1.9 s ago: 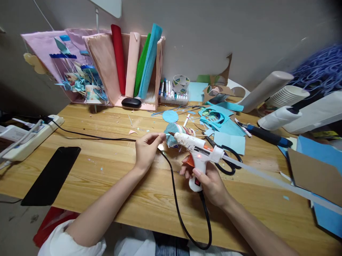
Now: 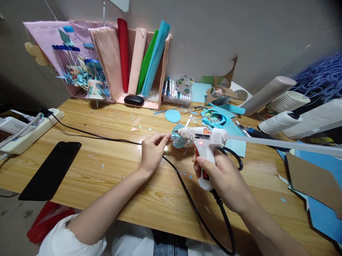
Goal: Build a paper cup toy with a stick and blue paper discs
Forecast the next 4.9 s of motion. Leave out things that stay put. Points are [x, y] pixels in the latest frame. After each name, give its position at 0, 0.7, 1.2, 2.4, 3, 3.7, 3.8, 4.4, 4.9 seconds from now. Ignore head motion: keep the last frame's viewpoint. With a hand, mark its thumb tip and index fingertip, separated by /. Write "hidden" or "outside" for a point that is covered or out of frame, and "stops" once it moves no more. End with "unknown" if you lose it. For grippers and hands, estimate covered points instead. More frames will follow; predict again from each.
white hot glue gun: [204, 142] [197, 144] [198, 143] [202, 152] [195, 153] [195, 152] [195, 152] [204, 152] [144, 127]
paper cup toy with stick and blue disc: [181, 137] [182, 138] [182, 138] [183, 139] [184, 142] [184, 142] [184, 142] [185, 142] [188, 144]
left hand: [171, 136]/[173, 137] [173, 138]/[175, 138] [173, 138]/[176, 138] [175, 140]/[175, 142] [174, 141]/[176, 146] [173, 141]/[177, 145] [174, 142]/[177, 145] [173, 140]/[176, 145] [111, 142]/[122, 148]
right hand: [195, 155]/[195, 168] [187, 159]/[186, 157] [188, 159]/[188, 162] [192, 162]/[190, 173] [187, 166]/[183, 164] [186, 163]/[185, 167] [186, 164]/[185, 169] [193, 162]/[189, 163] [129, 140]/[131, 132]

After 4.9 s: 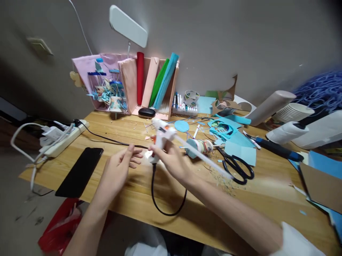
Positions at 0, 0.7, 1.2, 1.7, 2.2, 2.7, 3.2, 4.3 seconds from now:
white hot glue gun: [162, 135] [122, 131] stops
paper cup toy with stick and blue disc: [199, 148] [199, 148] [202, 152] [208, 145] [202, 147] [200, 149] [201, 150] [201, 152]
left hand: [138, 146]/[143, 152] [143, 174]/[136, 200] [190, 161]/[182, 154] [190, 144]/[188, 145] [189, 142]/[186, 141] [187, 141]/[185, 142] [188, 141]/[189, 142] [188, 140]/[186, 140]
right hand: [151, 145]/[151, 139] [122, 145]/[126, 142] [217, 148]/[210, 146] [228, 151]/[220, 148] [219, 160]/[212, 157] [217, 161]/[210, 162] [214, 163]/[218, 178] [212, 166]/[207, 172]

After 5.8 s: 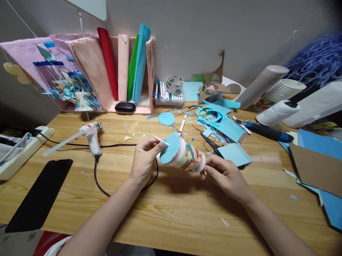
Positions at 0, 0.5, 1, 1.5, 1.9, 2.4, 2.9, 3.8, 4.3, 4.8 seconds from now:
right hand: [202, 166]/[200, 173] [202, 166]/[200, 173] [203, 166]/[201, 173] [204, 167]/[199, 173] [205, 168]/[199, 173] [205, 168]/[199, 173] [206, 168]/[200, 172] stops

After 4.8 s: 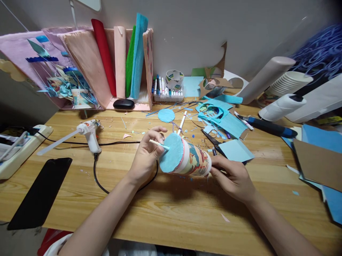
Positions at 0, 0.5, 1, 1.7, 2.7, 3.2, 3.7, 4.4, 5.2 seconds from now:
paper cup toy with stick and blue disc: [186, 157] [186, 157] [193, 148] [187, 147] [185, 148] [182, 148] stops
left hand: [164, 146]/[161, 146] [163, 145]/[160, 146] [168, 148]/[164, 132] [166, 138]/[166, 140] [169, 140]/[166, 142] [166, 138]/[165, 144] [161, 138]/[166, 142] [164, 138]/[165, 146] [163, 138]/[163, 145]
right hand: [209, 167]/[200, 168] [208, 167]/[199, 168] [213, 160]/[208, 160] [209, 159]/[205, 158] [206, 159]/[203, 158] [202, 160]/[198, 164] [199, 160]/[197, 166] [201, 161]/[196, 160] [200, 159]/[196, 162]

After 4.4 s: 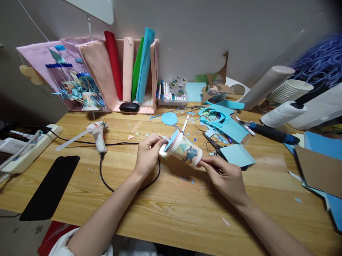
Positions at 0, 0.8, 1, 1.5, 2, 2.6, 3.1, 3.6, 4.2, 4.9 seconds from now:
paper cup toy with stick and blue disc: [183, 149] [184, 147] [193, 142] [197, 138] [197, 138] [192, 143] [186, 149] [175, 140] [150, 116] [152, 118]
left hand: [167, 140]/[169, 147] [166, 139]/[166, 146] [153, 131]/[153, 136] [167, 139]/[167, 139] [167, 138]/[167, 142] [156, 132]/[157, 127] [170, 146]/[170, 145] [158, 142]/[164, 142] [150, 132]/[152, 134] [153, 132]/[149, 128]
right hand: [202, 163]/[197, 162] [201, 161]/[198, 164] [206, 157]/[203, 159] [209, 154]/[207, 156] [209, 154]/[207, 156] [207, 157]/[204, 157] [208, 160]/[204, 157] [220, 152]/[218, 148] [213, 152]/[205, 149] [237, 151]/[238, 145]

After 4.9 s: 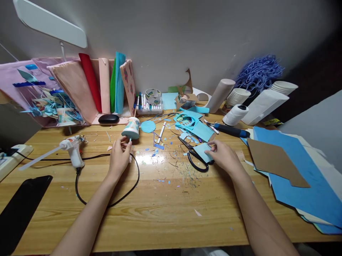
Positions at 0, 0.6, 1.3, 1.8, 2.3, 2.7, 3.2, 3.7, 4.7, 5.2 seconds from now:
white hot glue gun: [73, 147] [73, 147] [73, 147] [73, 147] [74, 155] [91, 154] [106, 176] [105, 176] [105, 177] [105, 174]
paper cup toy with stick and blue disc: [131, 129] [139, 131] stops
small light blue paper piece: hidden hidden [170, 133] [102, 183] [59, 181] [71, 179] [79, 181] [79, 181] [75, 182] [61, 182]
left hand: [131, 142]/[128, 138] [151, 161]/[158, 157] [150, 155]/[153, 148] [98, 186]/[101, 186] [53, 186]/[55, 186] [64, 183]/[68, 182] [73, 183]/[76, 183] [73, 183]/[77, 183] [69, 183]/[73, 183] [53, 188]/[57, 187]
right hand: [205, 149]/[207, 144] [183, 149]/[179, 140] [177, 144]/[170, 139] [104, 181]/[101, 189] [70, 165]/[80, 156] [88, 168]/[87, 165] [106, 188]/[105, 187] [106, 188]/[106, 190] [107, 190]/[108, 193] [104, 187]/[104, 186]

